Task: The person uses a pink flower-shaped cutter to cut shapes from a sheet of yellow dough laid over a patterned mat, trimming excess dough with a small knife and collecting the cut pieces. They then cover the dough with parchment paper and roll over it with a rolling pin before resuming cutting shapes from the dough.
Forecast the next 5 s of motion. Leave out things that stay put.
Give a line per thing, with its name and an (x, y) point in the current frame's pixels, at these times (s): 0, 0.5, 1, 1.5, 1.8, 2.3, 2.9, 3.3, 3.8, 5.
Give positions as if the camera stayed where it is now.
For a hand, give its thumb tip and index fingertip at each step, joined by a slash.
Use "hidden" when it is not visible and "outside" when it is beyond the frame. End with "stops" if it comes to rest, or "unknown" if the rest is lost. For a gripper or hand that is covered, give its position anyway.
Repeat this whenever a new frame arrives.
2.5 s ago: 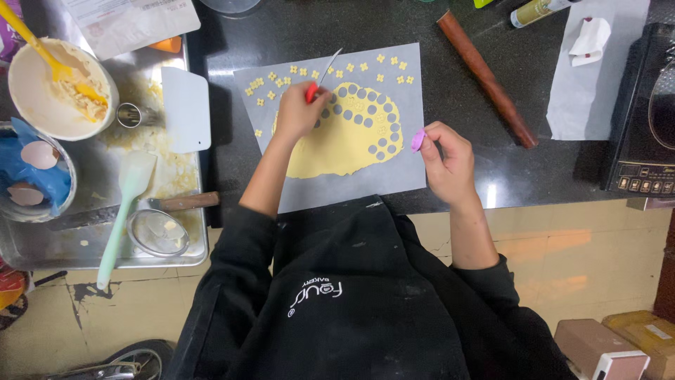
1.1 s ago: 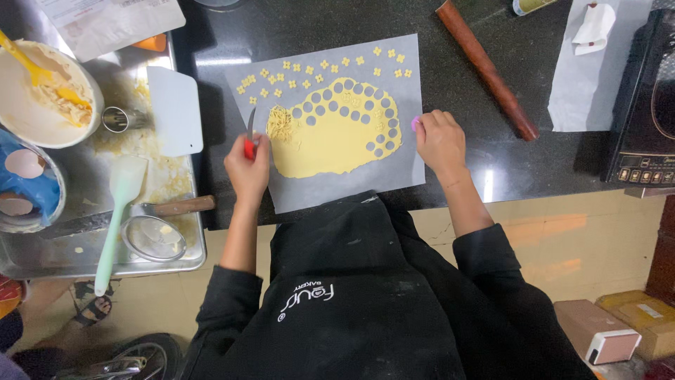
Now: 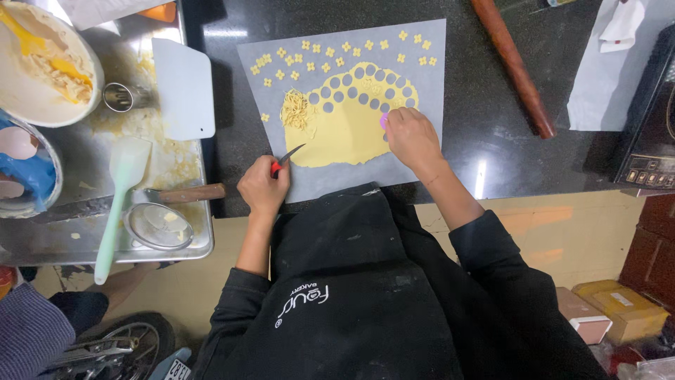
pink flower-shaped cutter: (385, 121) (402, 118) (392, 102) (382, 85) (389, 84) (401, 102) (407, 100) (390, 97) (416, 102) (353, 107)
small red-handled knife: (284, 159) (303, 166) (252, 164) (243, 122) (337, 97) (356, 95) (345, 82) (254, 89) (264, 97) (292, 161)
left hand: (285, 160)/(275, 166) (300, 167)/(294, 174) (252, 166)/(246, 171) (255, 122)/(246, 126) (328, 101)/(334, 87) (345, 97)/(348, 91) (349, 92)/(344, 88) (264, 90)/(259, 89) (270, 101)/(263, 102) (291, 159)/(281, 171)
right hand: (384, 123)/(393, 124) (407, 136)/(405, 131) (359, 131)/(354, 124) (383, 83)/(380, 91) (392, 84)/(392, 91) (402, 102)/(402, 109) (408, 96)/(412, 99) (387, 101)/(389, 96) (415, 103)/(420, 101) (356, 110)/(357, 109)

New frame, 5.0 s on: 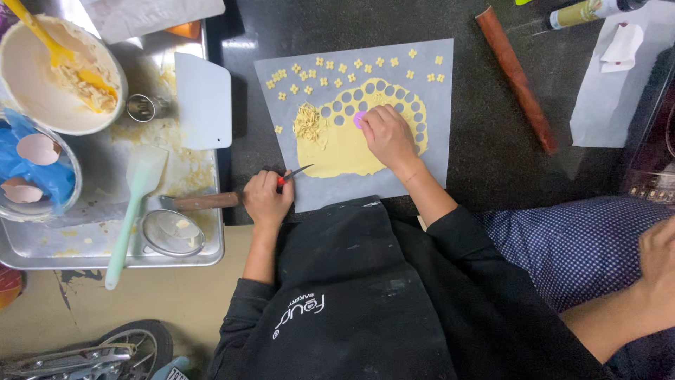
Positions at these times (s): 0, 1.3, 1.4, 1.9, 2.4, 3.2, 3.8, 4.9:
pink flower-shaped cutter: (360, 119) hidden hidden (359, 97) (433, 96) (444, 131) stops
small red-handled knife: (290, 175) (302, 170) (301, 165) (292, 152) (293, 133) (386, 103) (356, 99) (343, 107)
left hand: (289, 173)/(278, 186) (302, 168)/(290, 181) (301, 163)/(289, 175) (288, 156)/(279, 164) (298, 139)/(287, 138) (351, 144)/(350, 138) (322, 139)/(320, 135) (325, 149)/(323, 146)
right hand: (362, 122)/(364, 121) (378, 120)/(371, 116) (376, 113)/(368, 107) (371, 103)/(367, 102) (432, 97)/(435, 101) (389, 112)/(386, 116) (347, 111)/(351, 108) (343, 119)/(347, 110)

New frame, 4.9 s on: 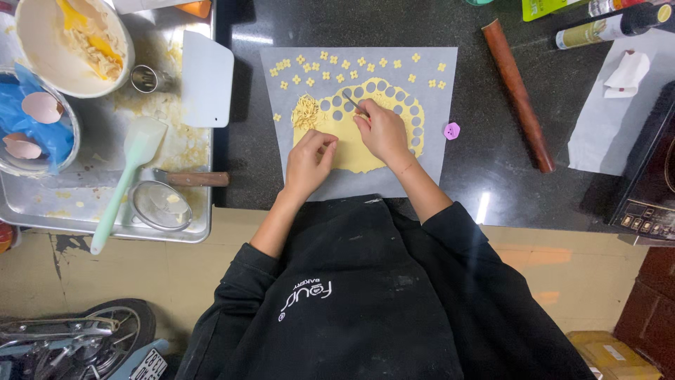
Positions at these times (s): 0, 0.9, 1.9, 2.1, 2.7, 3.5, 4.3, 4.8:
small red-handled knife: (358, 107) (387, 128) (368, 122) (378, 137) (389, 132) (386, 118) (416, 127) (434, 128)
left hand: (335, 145)/(334, 142) (343, 146)/(342, 143) (344, 146)/(342, 142) (352, 147)/(351, 138) (358, 138)/(358, 133) stops
right hand: (357, 118)/(361, 110) (373, 127)/(376, 126) (367, 132)/(372, 130) (363, 139)/(367, 140) (377, 133)/(378, 128) (377, 124)/(381, 124) (399, 121)/(400, 121) (416, 126)/(418, 127)

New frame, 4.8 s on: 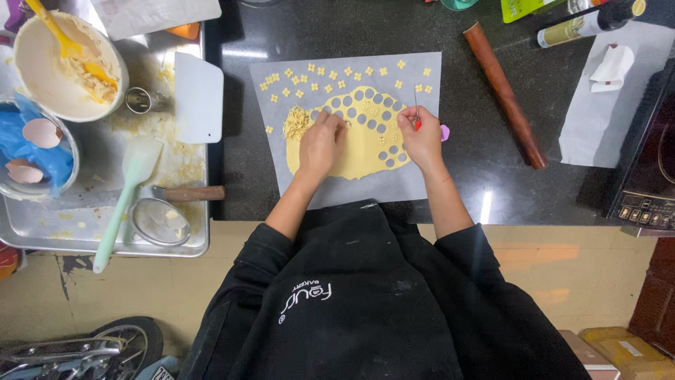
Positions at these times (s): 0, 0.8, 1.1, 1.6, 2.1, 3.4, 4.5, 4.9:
small red-handled knife: (417, 116) (414, 120) (411, 123) (368, 123) (328, 125) (332, 131) (307, 125) (328, 124)
pile of yellow dough scraps: (296, 122) (296, 122) (296, 122) (296, 122) (296, 122) (296, 122) (299, 140) (312, 147)
small yellow dough flower: hidden hidden hidden (328, 132) (304, 137) (309, 143) hidden hidden
left hand: (343, 129)/(341, 127) (347, 129)/(344, 125) (348, 131)/(348, 126) (327, 131)/(330, 120) (305, 140)/(305, 135) (304, 141)/(304, 134) (284, 137)/(282, 133) (294, 147)/(295, 137)
right hand: (398, 115)/(400, 116) (395, 120)/(396, 121) (394, 124)/(395, 124) (348, 128)/(348, 127) (309, 138)/(309, 138) (314, 145)/(314, 143) (308, 140)/(309, 121) (319, 135)/(321, 126)

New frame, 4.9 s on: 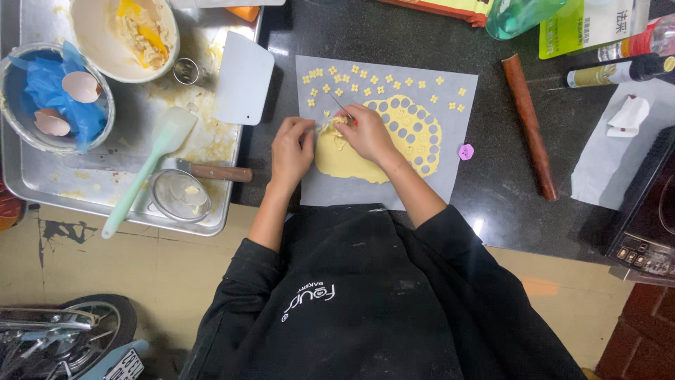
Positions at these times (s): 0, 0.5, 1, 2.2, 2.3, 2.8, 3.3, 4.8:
small red-handled knife: (347, 115) (373, 137) (345, 131) (358, 130) (348, 130) (342, 139) (347, 151) (358, 133)
pile of yellow dough scraps: (336, 129) (352, 138) (345, 143) (315, 175) (310, 175) (306, 175) (319, 177) (304, 172)
left hand: (310, 133)/(312, 123) (315, 139)/(325, 124) (319, 123)/(323, 119) (312, 144)/(317, 161) (308, 144)/(311, 163) (296, 156)/(309, 153) (315, 150)/(323, 155) (309, 149)/(306, 156)
right hand: (337, 125)/(340, 116) (355, 141)/(358, 134) (336, 152)/(343, 126) (348, 146)/(355, 129) (343, 148)/(351, 132) (343, 148)/(352, 143) (332, 157)/(332, 154) (353, 142)/(360, 141)

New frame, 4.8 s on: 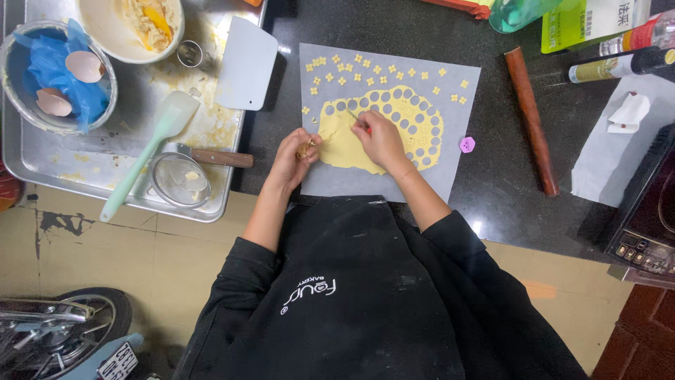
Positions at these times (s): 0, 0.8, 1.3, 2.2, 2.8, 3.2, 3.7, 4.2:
small red-handled knife: (358, 119) (368, 117) (353, 127) (328, 153) (341, 102) (323, 127) (350, 106) (347, 120)
left hand: (309, 133)/(305, 140) (320, 120)/(313, 122) (320, 119)/(309, 118) (306, 131)/(324, 137) (309, 123)/(305, 117) (311, 121)/(304, 119) (304, 125)/(303, 130) (321, 129)/(330, 129)
right hand: (353, 128)/(360, 127) (359, 127)/(365, 126) (350, 138)/(356, 137) (318, 159)/(315, 150) (337, 114)/(343, 113) (321, 141)/(327, 136) (339, 115)/(346, 116) (332, 117)/(335, 119)

